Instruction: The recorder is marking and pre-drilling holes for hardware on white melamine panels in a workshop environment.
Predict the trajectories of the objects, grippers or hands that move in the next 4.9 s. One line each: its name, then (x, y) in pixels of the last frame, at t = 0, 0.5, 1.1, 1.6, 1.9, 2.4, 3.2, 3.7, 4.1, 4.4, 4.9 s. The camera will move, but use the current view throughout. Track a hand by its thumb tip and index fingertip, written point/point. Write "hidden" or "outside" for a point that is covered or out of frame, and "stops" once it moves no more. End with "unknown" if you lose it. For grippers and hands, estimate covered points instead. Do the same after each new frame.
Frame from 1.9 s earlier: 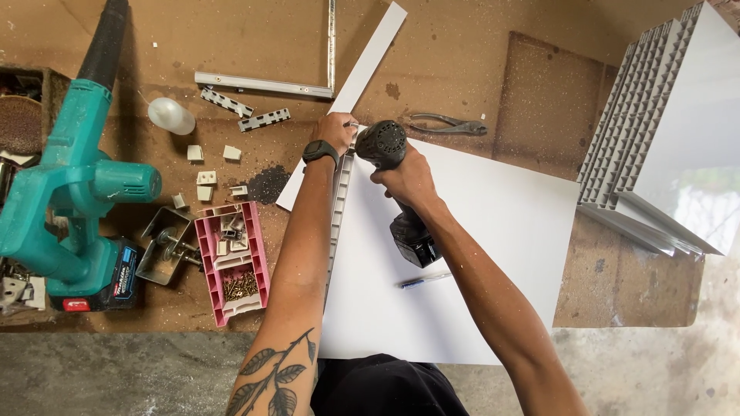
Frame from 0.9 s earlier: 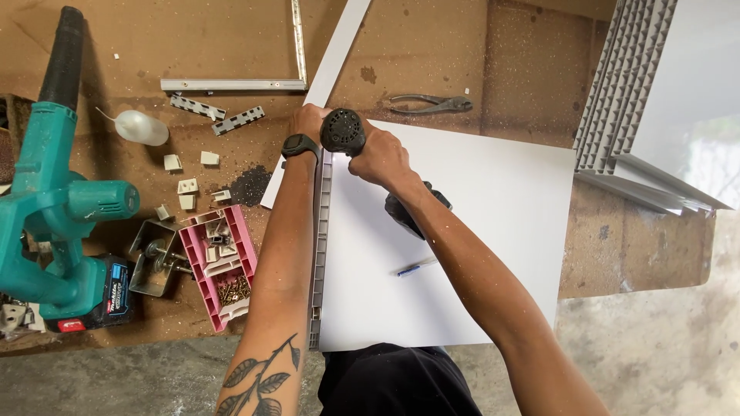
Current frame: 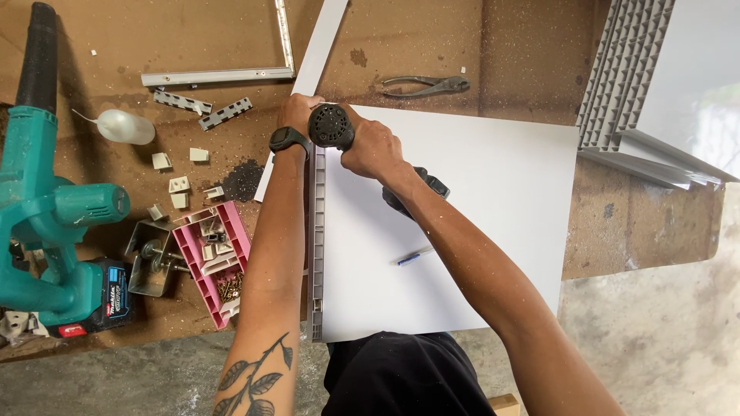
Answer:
black cordless drill: (370, 157) (368, 154) (404, 186) (418, 263) (404, 266) (398, 271) (382, 177) (372, 164) (375, 157) (377, 154) (371, 150)
narrow ribbed plastic strip: (318, 226) (316, 225) (316, 236) (314, 265) (314, 265) (314, 265) (309, 148) (316, 149) (320, 154) stops
left hand: (323, 105)/(322, 100) (320, 102)/(320, 97) (324, 108)/(323, 101) (300, 123)/(305, 115) (311, 149)/(324, 150) (323, 164)/(328, 178) (330, 146)/(316, 141) (329, 145)/(320, 142) stops
right hand: (354, 152)/(339, 109) (351, 152)/(336, 107) (382, 183)/(386, 159) (401, 255)/(403, 228) (384, 260)/(387, 229) (379, 266)/(380, 244) (358, 171)/(362, 155) (350, 159)/(358, 134) (356, 156)/(354, 132) (363, 153)/(361, 142) (355, 146)/(350, 131)

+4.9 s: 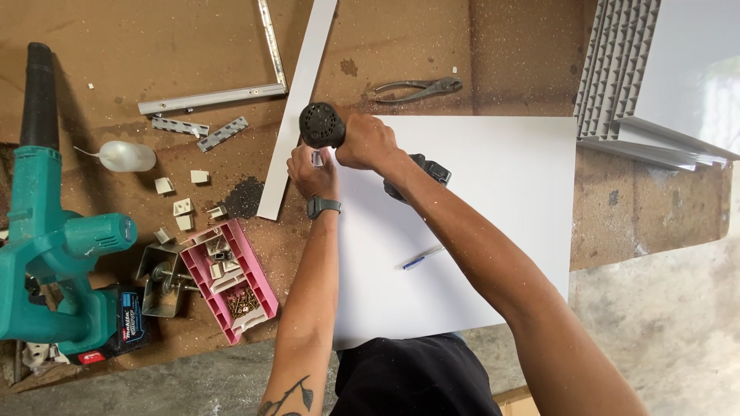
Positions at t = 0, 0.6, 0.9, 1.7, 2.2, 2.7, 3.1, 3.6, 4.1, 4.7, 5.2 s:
black cordless drill: (364, 150) (367, 153) (368, 152) (416, 164) (568, 297) (567, 261) (564, 247) (574, 250) stops
white panel with fittings: (449, 225) (449, 225) (449, 225) (449, 225) (449, 225) (449, 225) (449, 225) (413, 252) (405, 260) (437, 292) (497, 275)
narrow ribbed plastic strip: (317, 158) (317, 158) (320, 158) (296, 236) (284, 231) (238, 242) (230, 244) (228, 265) (228, 265) hidden hidden
left hand: (324, 145)/(317, 148) (321, 147)/(317, 149) (327, 148)/(320, 146) (292, 254)/(287, 256) (256, 240)/(251, 244) (224, 251)/(217, 241) (232, 262)/(213, 250) (274, 303)/(265, 295) (283, 329)/(274, 317) outside outside
right hand: (349, 148)/(343, 134) (353, 150)/(350, 135) (353, 154)/(346, 129) (394, 159)/(392, 109) (544, 271)/(593, 248) (547, 242)/(597, 221) (547, 235)/(602, 211) (488, 257)/(512, 248) (498, 237)/(511, 237) (456, 236)/(462, 224) (502, 222)/(508, 219)

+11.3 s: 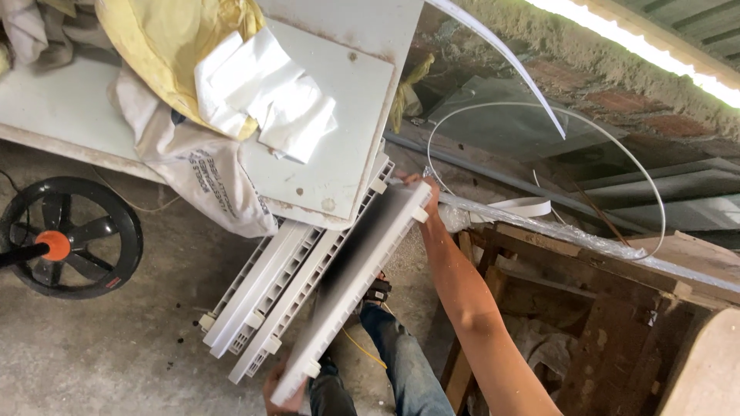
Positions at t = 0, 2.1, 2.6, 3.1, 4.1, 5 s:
white panel with fittings: (353, 289) outside outside outside hidden hidden
right hand: (418, 177)/(407, 182) outside unknown

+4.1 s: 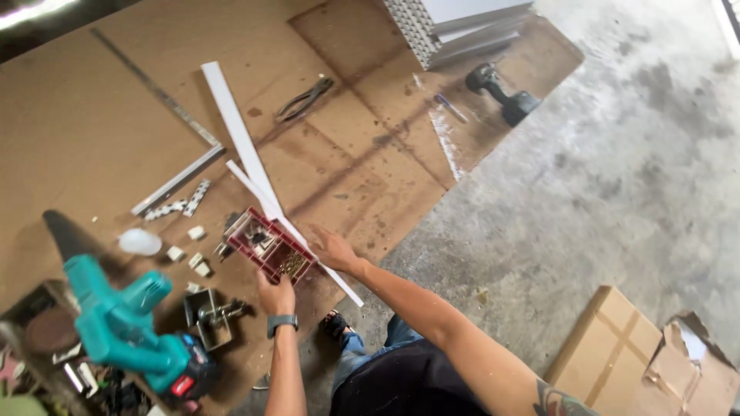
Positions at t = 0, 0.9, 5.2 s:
narrow ribbed plastic strip: (294, 233) (279, 245) hidden
blue and clear pen: (452, 109) (436, 123) hidden
pink screw organizer box: (271, 247) (287, 346) (287, 346)
left hand: (286, 274)/(256, 267) (344, 274)/(324, 283) unknown
right hand: (310, 248)/(310, 222) (442, 143)/(451, 130) outside

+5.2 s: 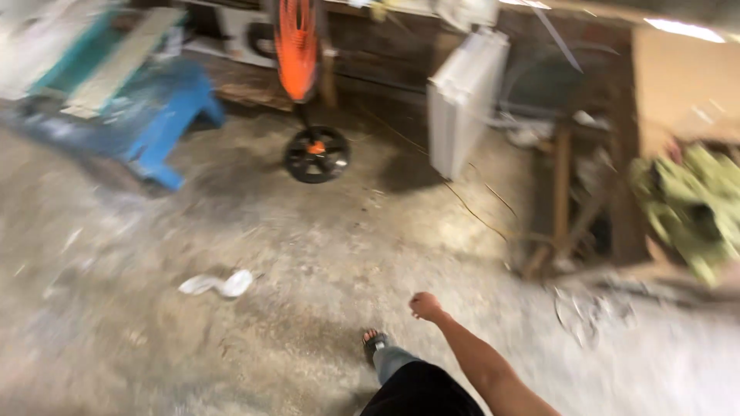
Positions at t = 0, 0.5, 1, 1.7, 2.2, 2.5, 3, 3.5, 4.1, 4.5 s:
right hand: (411, 305)/(411, 307) outside outside outside outside outside outside (721, 340)/(723, 317) (689, 327)/(700, 278) (689, 331)/(685, 279)

